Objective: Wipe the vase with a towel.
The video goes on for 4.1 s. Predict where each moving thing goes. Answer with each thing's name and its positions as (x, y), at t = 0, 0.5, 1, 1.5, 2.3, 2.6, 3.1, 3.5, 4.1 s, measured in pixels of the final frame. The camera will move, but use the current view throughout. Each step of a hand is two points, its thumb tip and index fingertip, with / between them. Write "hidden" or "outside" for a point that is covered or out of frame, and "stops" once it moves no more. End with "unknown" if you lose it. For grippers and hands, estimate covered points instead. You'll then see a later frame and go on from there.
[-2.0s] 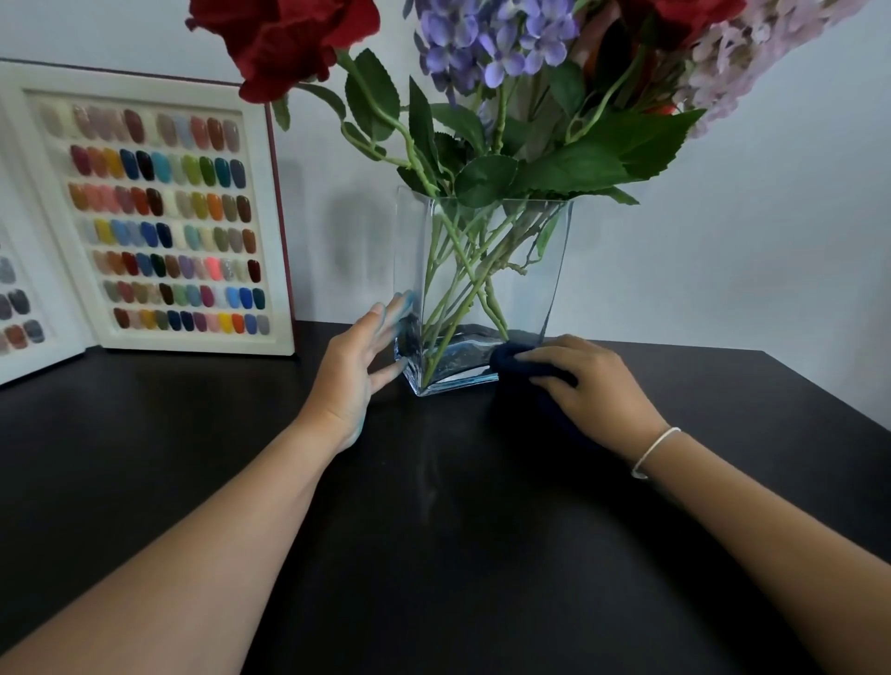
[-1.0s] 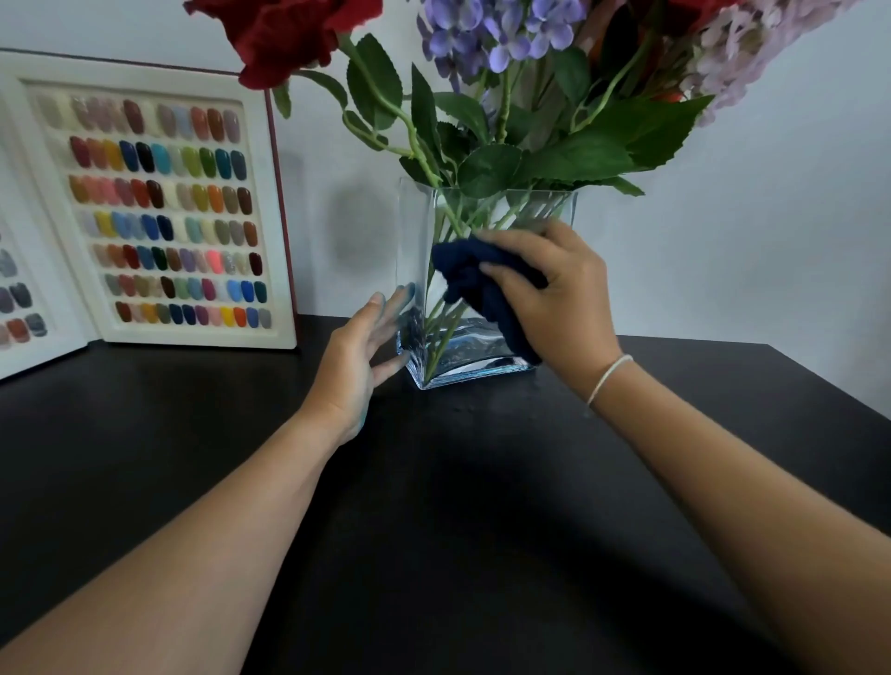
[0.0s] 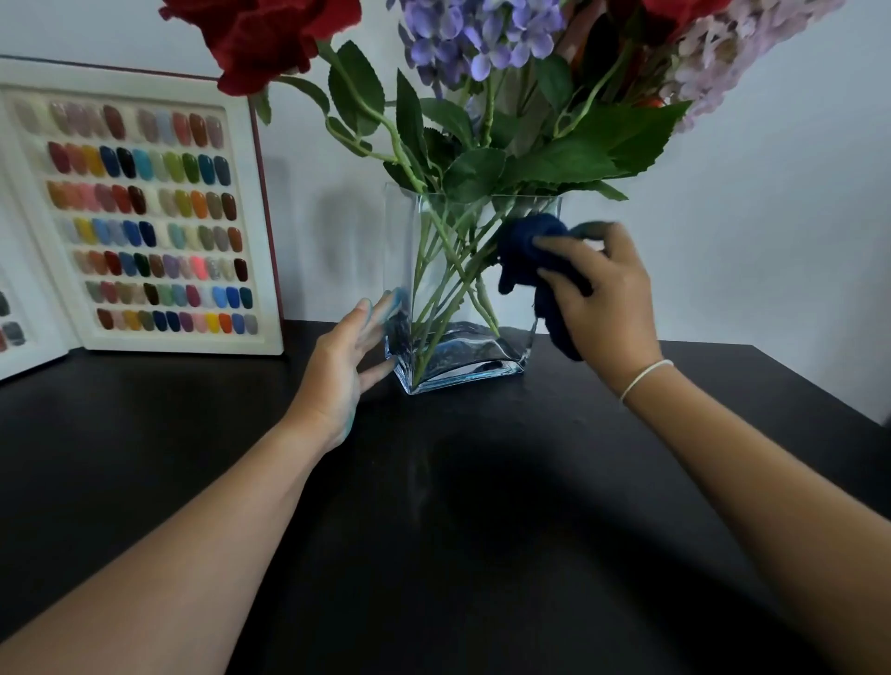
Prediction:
dark blue towel: (540, 267) (532, 371) (542, 356) (564, 264) (404, 399) (460, 392) (641, 420) (624, 408) (624, 408)
left hand: (366, 301)/(405, 290) (367, 300)/(404, 288) (368, 301)/(406, 290) (366, 302)/(405, 289) (363, 296)/(409, 288) (363, 298)/(402, 288) (413, 331)/(400, 288) (413, 336)/(395, 296) (396, 313)/(389, 281)
right hand: (551, 267)/(542, 237) (544, 362)/(522, 344) (551, 342)/(532, 325) (577, 253)/(565, 224) (421, 387)/(393, 362) (475, 377)/(449, 359) (617, 382)/(580, 375) (540, 311)/(531, 275) (537, 309)/(531, 275)

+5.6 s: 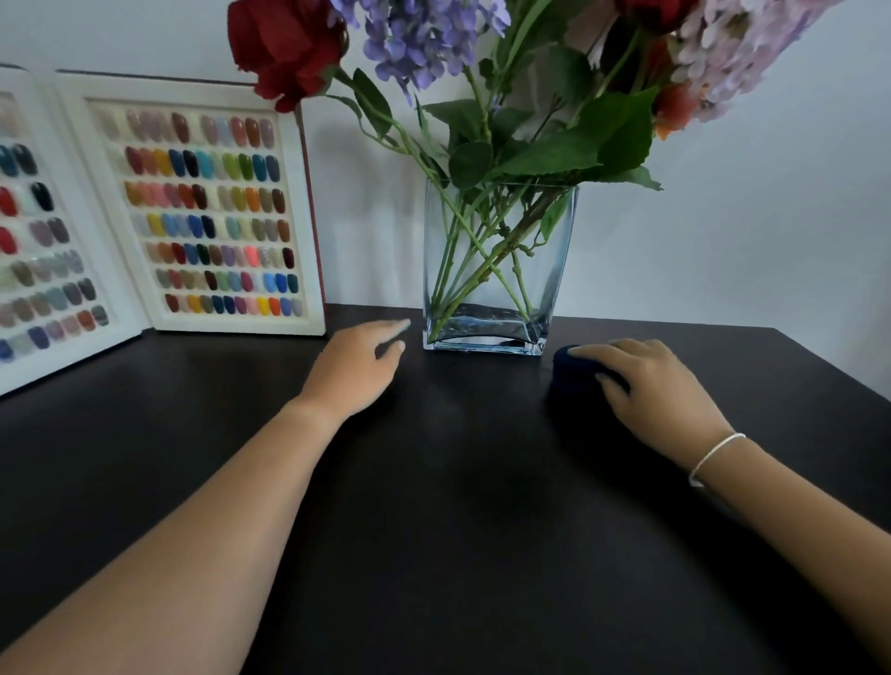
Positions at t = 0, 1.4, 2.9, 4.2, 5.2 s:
dark blue towel: (582, 383) (556, 370) hidden hidden hidden
left hand: (401, 339)/(409, 311) (359, 375)/(362, 351) (639, 441)/(687, 436) (709, 293)/outside outside
right hand: (602, 376)/(572, 350) (566, 361)/(555, 346) (700, 589)/(746, 537) outside outside

